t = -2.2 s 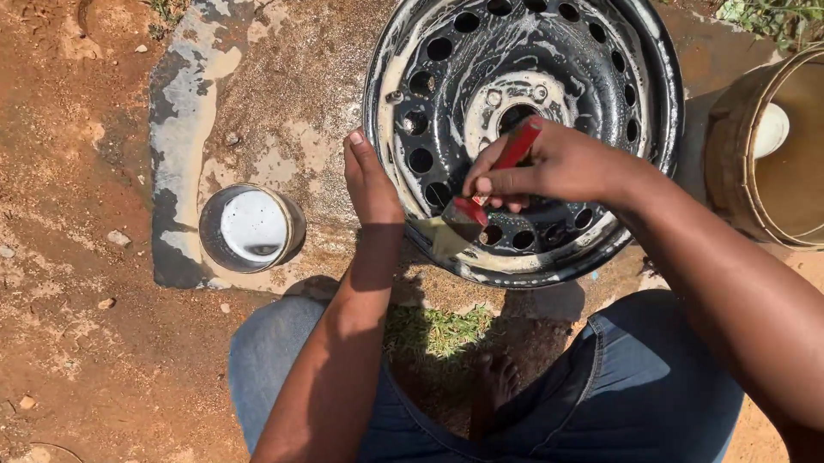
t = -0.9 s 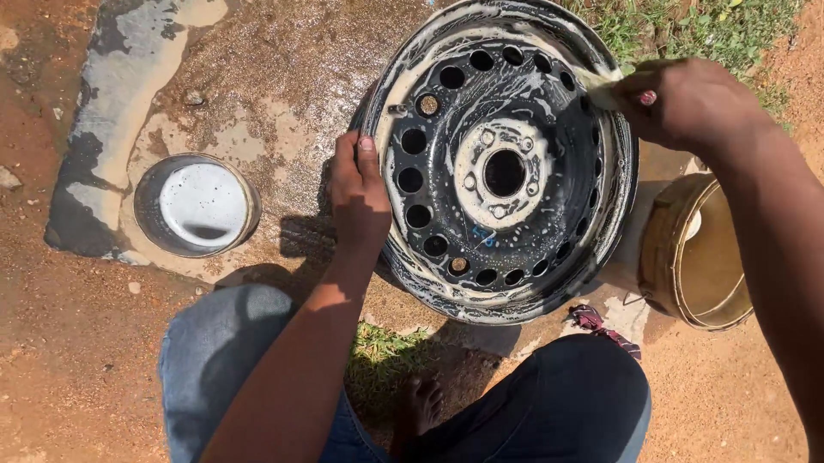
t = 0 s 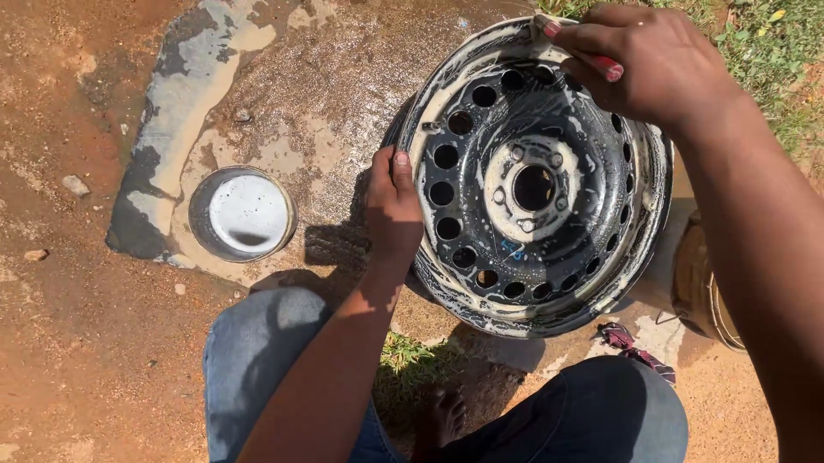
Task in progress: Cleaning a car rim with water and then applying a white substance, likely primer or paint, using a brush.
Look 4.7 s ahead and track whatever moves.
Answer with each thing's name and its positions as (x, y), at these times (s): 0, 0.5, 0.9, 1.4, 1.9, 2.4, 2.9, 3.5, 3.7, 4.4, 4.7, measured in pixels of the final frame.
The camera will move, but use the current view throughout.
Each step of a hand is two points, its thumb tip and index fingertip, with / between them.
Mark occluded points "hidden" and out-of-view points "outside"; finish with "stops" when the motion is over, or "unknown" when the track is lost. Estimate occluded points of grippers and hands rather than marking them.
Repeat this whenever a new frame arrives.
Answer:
black steel car rim: (532, 180) (542, 178) (544, 190) (549, 193) (541, 197) (548, 195) (549, 188) (546, 188) (542, 185) stops
red-handled paintbrush: (574, 45) (620, 65) (549, 77) (555, 86) (541, 84) (583, 76) (506, 96) (509, 86) (645, 69) (650, 57) (697, 178)
left hand: (406, 152)/(405, 148) (398, 152)/(398, 150) (395, 154)/(398, 152) (396, 156)/(403, 165) (389, 154)/(394, 159) (392, 155)/(372, 148) (393, 157)/(379, 149) (394, 149)/(404, 154) stops
right hand: (591, 69)/(587, 43) (649, 59)/(642, 65) (574, 76)/(553, 72) (606, 89)/(586, 81) (596, 92)/(574, 87) (609, 83)/(588, 79) (520, 78)/(506, 92) (529, 63)/(521, 68) (660, 56)/(644, 69) (640, 54)/(630, 65) (680, 175)/(681, 163)

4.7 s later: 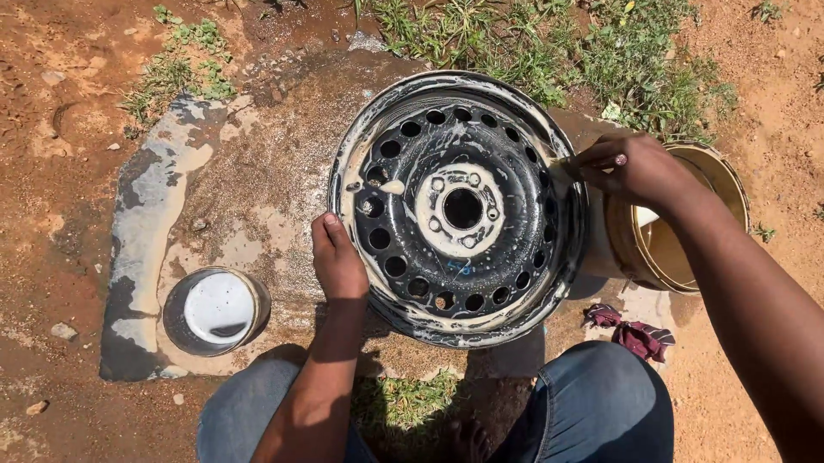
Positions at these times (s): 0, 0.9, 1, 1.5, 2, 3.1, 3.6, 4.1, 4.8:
red-handled paintbrush: (587, 165) (545, 278) (544, 281) (565, 281) (583, 198) (526, 160) (494, 179) (480, 193) (480, 231)
right hand: (572, 166)/(570, 156) (542, 265)/(568, 270) (540, 269)/(558, 278) (558, 274)/(569, 282) (579, 187)/(583, 188) (522, 172)/(527, 161) (494, 181)/(489, 180) (480, 205)/(476, 198) (486, 232)/(477, 225)

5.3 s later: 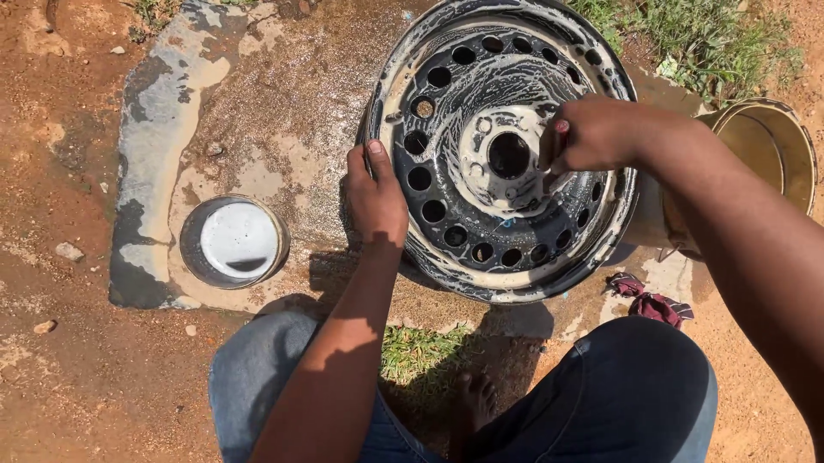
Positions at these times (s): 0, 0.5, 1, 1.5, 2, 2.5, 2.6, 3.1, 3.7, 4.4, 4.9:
red-handled paintbrush: (556, 157) (594, 114) (543, 131) (553, 136) (530, 187) (550, 145) (555, 152) (571, 140) (580, 126) (589, 119) (563, 185)
right hand: (552, 157)/(548, 143) (587, 122)/(582, 109) (566, 124)/(555, 114) (557, 150)/(552, 134) (522, 196)/(510, 186) (557, 144)/(552, 131) (545, 162)/(538, 149) (560, 162)/(553, 147) (578, 120)/(579, 110) (597, 118)/(593, 107) (584, 197)/(568, 198)

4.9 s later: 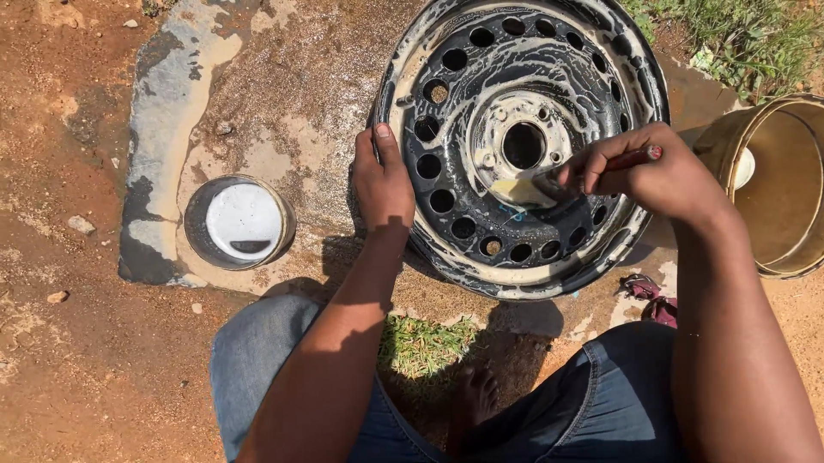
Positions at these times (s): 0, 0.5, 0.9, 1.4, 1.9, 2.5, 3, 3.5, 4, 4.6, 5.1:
red-handled paintbrush: (574, 176) (557, 116) (620, 104) (655, 61) (660, 126) (642, 83) (517, 176) (596, 167) (589, 171) (579, 211) (646, 122)
right hand: (595, 190)/(578, 190) (586, 124)/(553, 119) (633, 123)/(615, 128) (666, 77)/(643, 82) (655, 137)/(646, 139) (621, 84)/(636, 93) (545, 195)/(553, 199) (588, 186)/(582, 187) (584, 193)/(588, 193) (598, 227)/(596, 220) (632, 131)/(621, 117)

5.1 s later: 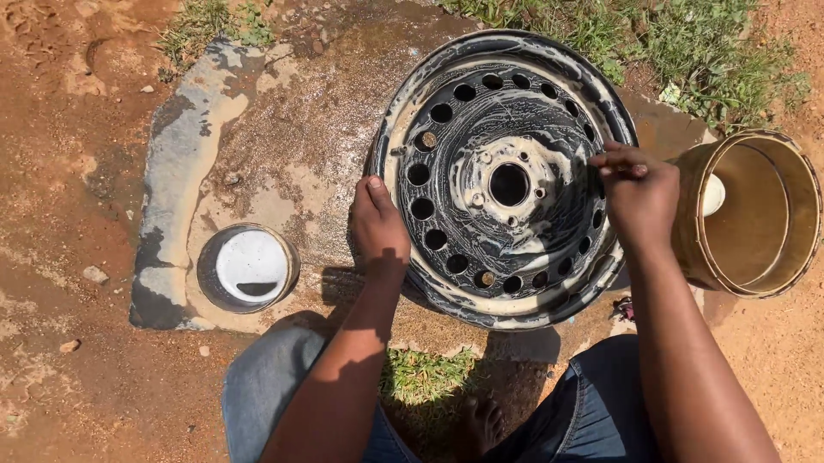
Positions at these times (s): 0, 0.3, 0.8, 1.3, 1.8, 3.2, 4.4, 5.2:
red-handled paintbrush: (615, 166) (481, 98) (422, 125) (476, 91) (565, 276) (448, 152) (589, 287) (608, 78)
right hand: (605, 174)/(593, 162) (500, 135)/(495, 137) (456, 133)/(458, 137) (505, 98)/(498, 99) (564, 272)/(568, 271) (443, 183)/(452, 189) (625, 291)/(610, 292) (617, 80)/(615, 84)

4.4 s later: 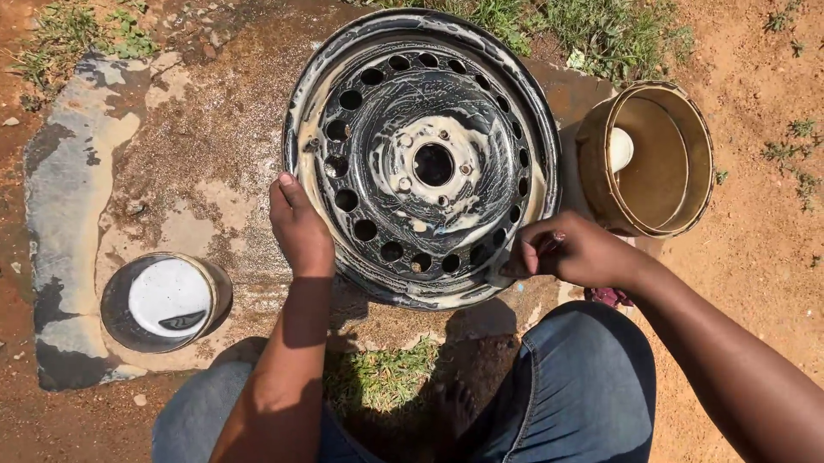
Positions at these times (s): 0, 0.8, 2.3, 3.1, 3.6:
black steel car rim: (427, 161) (427, 168) (430, 172) (416, 168) (434, 179)
red-handled paintbrush: (528, 255) (513, 49) (109, 302) stops
white plastic cup: (621, 149) (621, 149) hidden (567, 163) (604, 169)
left hand: (285, 173)/(307, 183) (282, 179)/(294, 180) (308, 187)/(292, 173) (288, 181)/(288, 185) (301, 193)/(283, 183)
right hand: (554, 252)/(541, 255) (517, 49)/(515, 53) (596, 149)/(594, 140) (573, 183)/(568, 167) (594, 198)/(599, 166)

